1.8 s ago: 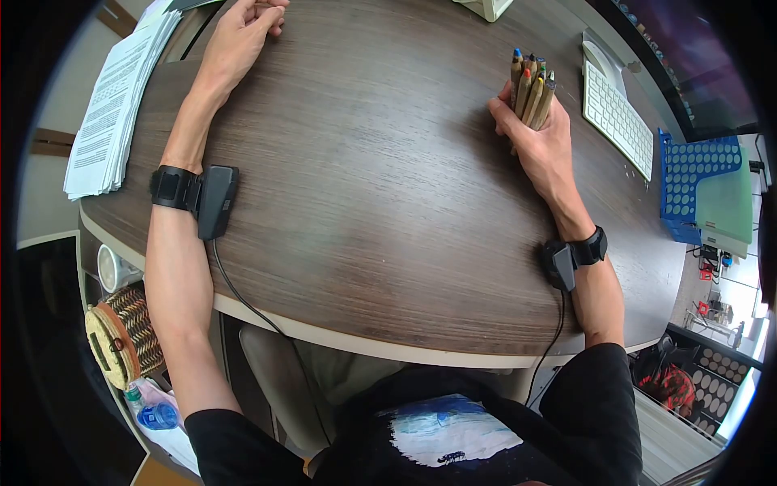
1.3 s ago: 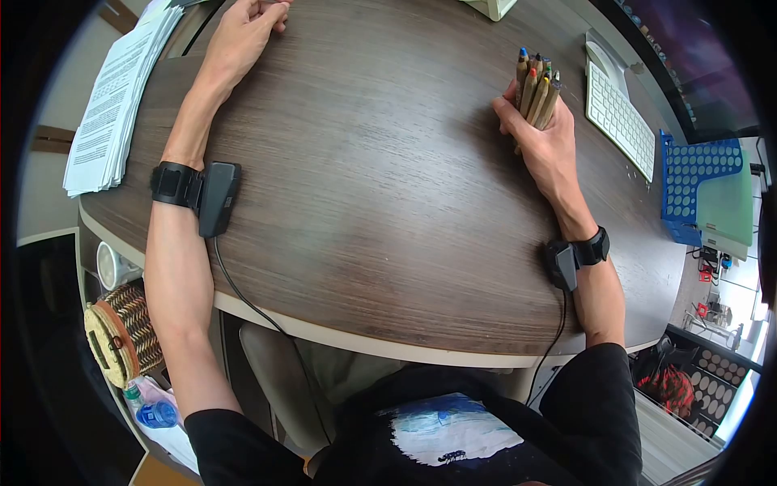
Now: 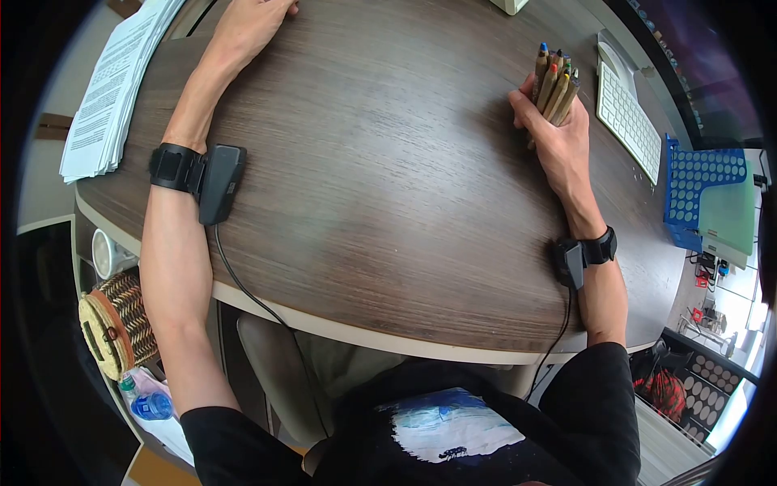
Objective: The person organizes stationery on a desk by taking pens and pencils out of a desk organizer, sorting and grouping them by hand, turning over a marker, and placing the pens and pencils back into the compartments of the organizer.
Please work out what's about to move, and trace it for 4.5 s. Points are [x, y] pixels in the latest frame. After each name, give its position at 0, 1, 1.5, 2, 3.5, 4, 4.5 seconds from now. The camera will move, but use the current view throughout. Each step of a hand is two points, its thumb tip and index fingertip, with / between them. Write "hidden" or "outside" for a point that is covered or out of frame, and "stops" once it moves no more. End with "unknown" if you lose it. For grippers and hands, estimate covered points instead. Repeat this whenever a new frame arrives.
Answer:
bundle of wooden colored pencils: [554, 89] [555, 90] [554, 90] [554, 89] [553, 90] [566, 89] [579, 25]
right hand: [511, 97]/[521, 95] [510, 97]/[520, 94] [511, 96]/[519, 93] [511, 98]/[520, 93] [511, 97]/[520, 93] [523, 90]/[529, 90] [561, 36]/[567, 41]

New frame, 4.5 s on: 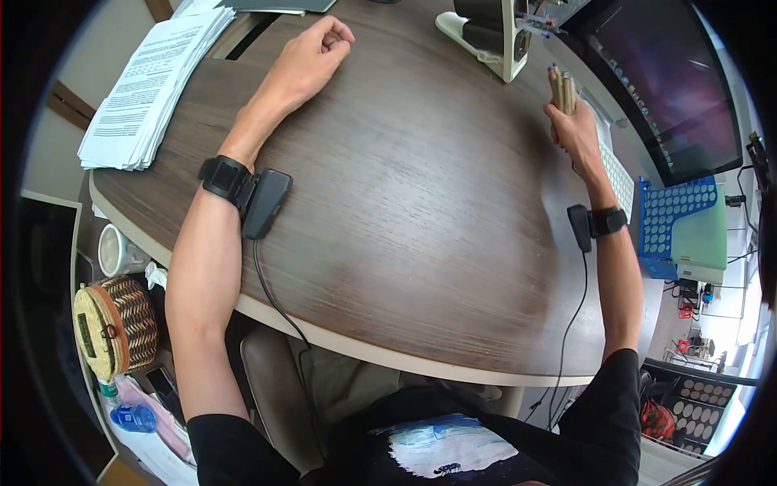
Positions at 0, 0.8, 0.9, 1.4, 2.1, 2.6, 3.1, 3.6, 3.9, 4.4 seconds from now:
bundle of wooden colored pencils: [562, 94] [532, 51] stops
left hand: [348, 43]/[346, 44] [344, 42]/[342, 45] [344, 41]/[341, 44] [345, 42]/[343, 46] [345, 42]/[341, 47] [343, 43]/[342, 47] [345, 44]/[345, 44] [329, 39]/[328, 35] stops
right hand: [547, 102]/[551, 106] [541, 64]/[548, 53] [537, 62]/[542, 48] [530, 69]/[540, 41] [547, 37]/[541, 40] [561, 77]/[550, 66] [535, 157]/[524, 152] [535, 174]/[523, 171] stops

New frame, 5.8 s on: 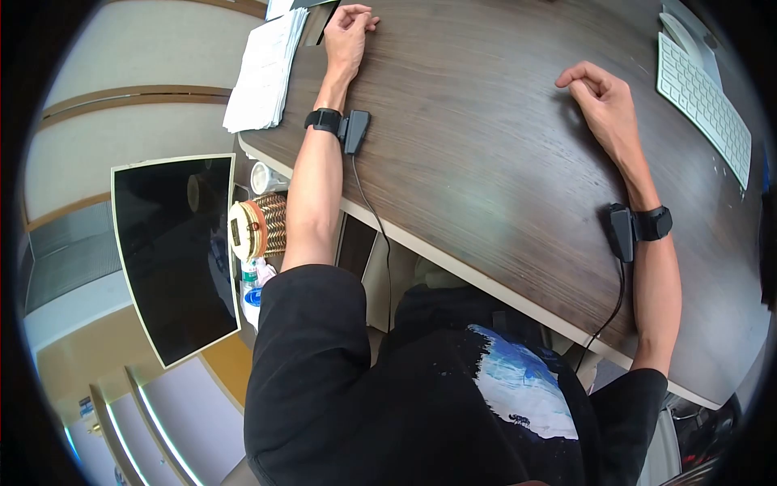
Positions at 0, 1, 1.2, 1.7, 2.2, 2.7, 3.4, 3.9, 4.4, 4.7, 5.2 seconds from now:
right hand: [572, 85]/[562, 87] [484, 159]/[489, 131] [486, 159]/[496, 126] [490, 166]/[497, 130] [514, 106]/[489, 124] [524, 99]/[498, 122] [518, 110]/[494, 124] [509, 116]/[505, 157] [508, 118]/[506, 160] [508, 119]/[505, 159] [520, 103]/[518, 144]

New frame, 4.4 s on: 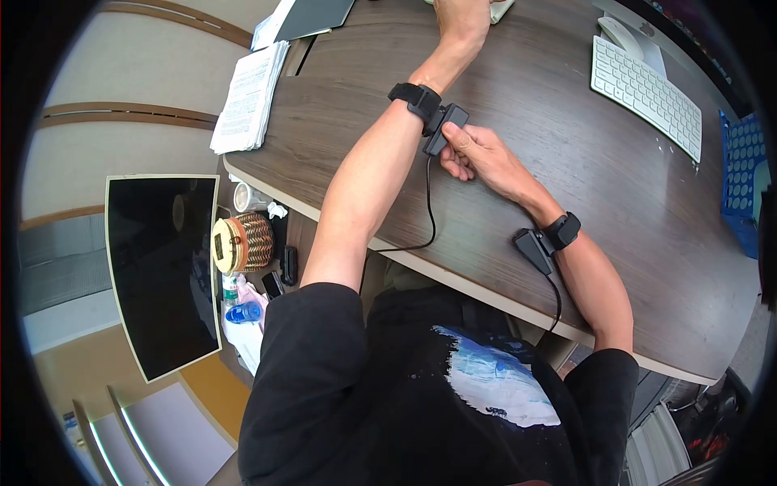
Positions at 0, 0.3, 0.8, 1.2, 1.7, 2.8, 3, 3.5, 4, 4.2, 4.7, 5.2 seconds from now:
bunch of thin yellow, green and black pencils: hidden hidden hidden hidden outside outside outside [569, 88] [572, 123] [572, 123] [645, 138] [645, 138]
left hand: outside outside outside outside outside outside outside [510, 89]/[510, 73] [514, 124]/[512, 103] [512, 131]/[503, 98] [503, 53]/[493, 19] outside
right hand: [444, 123]/[449, 161] [444, 124]/[448, 160] [455, 111]/[458, 146] [455, 110]/[458, 147] [478, 98]/[489, 131] [604, 104]/[609, 130] stops

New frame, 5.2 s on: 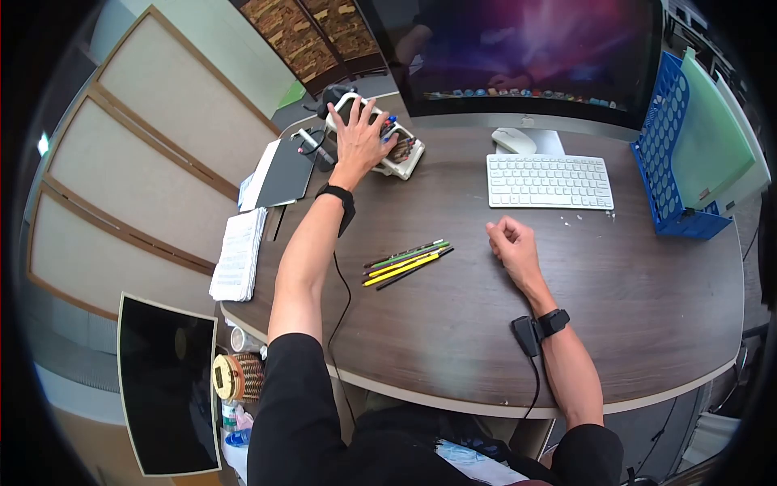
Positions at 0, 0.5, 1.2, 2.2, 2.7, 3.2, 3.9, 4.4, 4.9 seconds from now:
bundle of wooden colored pencils: [402, 148] [402, 148] [402, 148] [402, 148] [402, 148] [411, 144] [394, 163] [384, 166] [391, 165]
bunch of red and blue pens: [387, 124] [387, 117] [416, 224] [423, 257] [409, 258] stops
left hand: [396, 136]/[387, 113] [393, 119]/[387, 104] [422, 228]/[418, 213] [433, 291]/[421, 239] [412, 167]/[400, 129] [417, 149]/[410, 127] [401, 162]/[403, 145] [396, 173]/[400, 145] [397, 167]/[397, 152]

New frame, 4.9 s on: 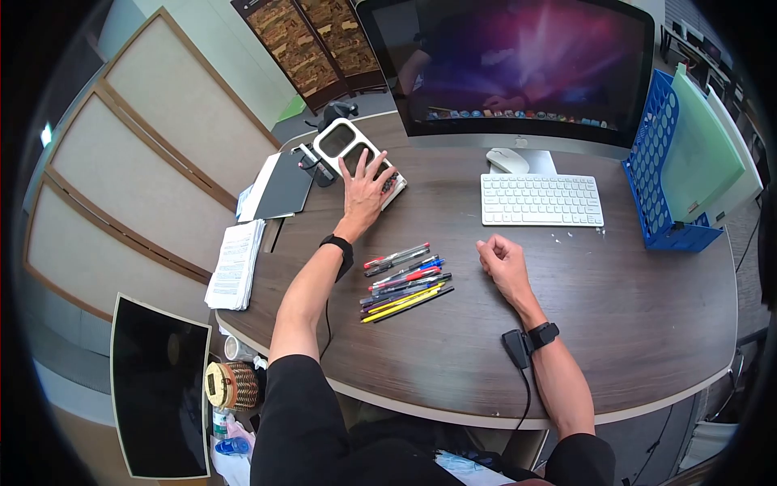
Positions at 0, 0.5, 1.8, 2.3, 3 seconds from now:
bundle of wooden colored pencils: [388, 182] [411, 192] [410, 242] [418, 245] [418, 245]
left hand: [394, 184]/[394, 170] [418, 194]/[421, 177] [381, 267]/[383, 235] [329, 211]/[342, 207] [330, 217]/[342, 210]
right hand: [478, 243]/[488, 261] [478, 242]/[488, 260] [480, 241]/[488, 259] [480, 237]/[486, 255] [371, 244]/[380, 225]

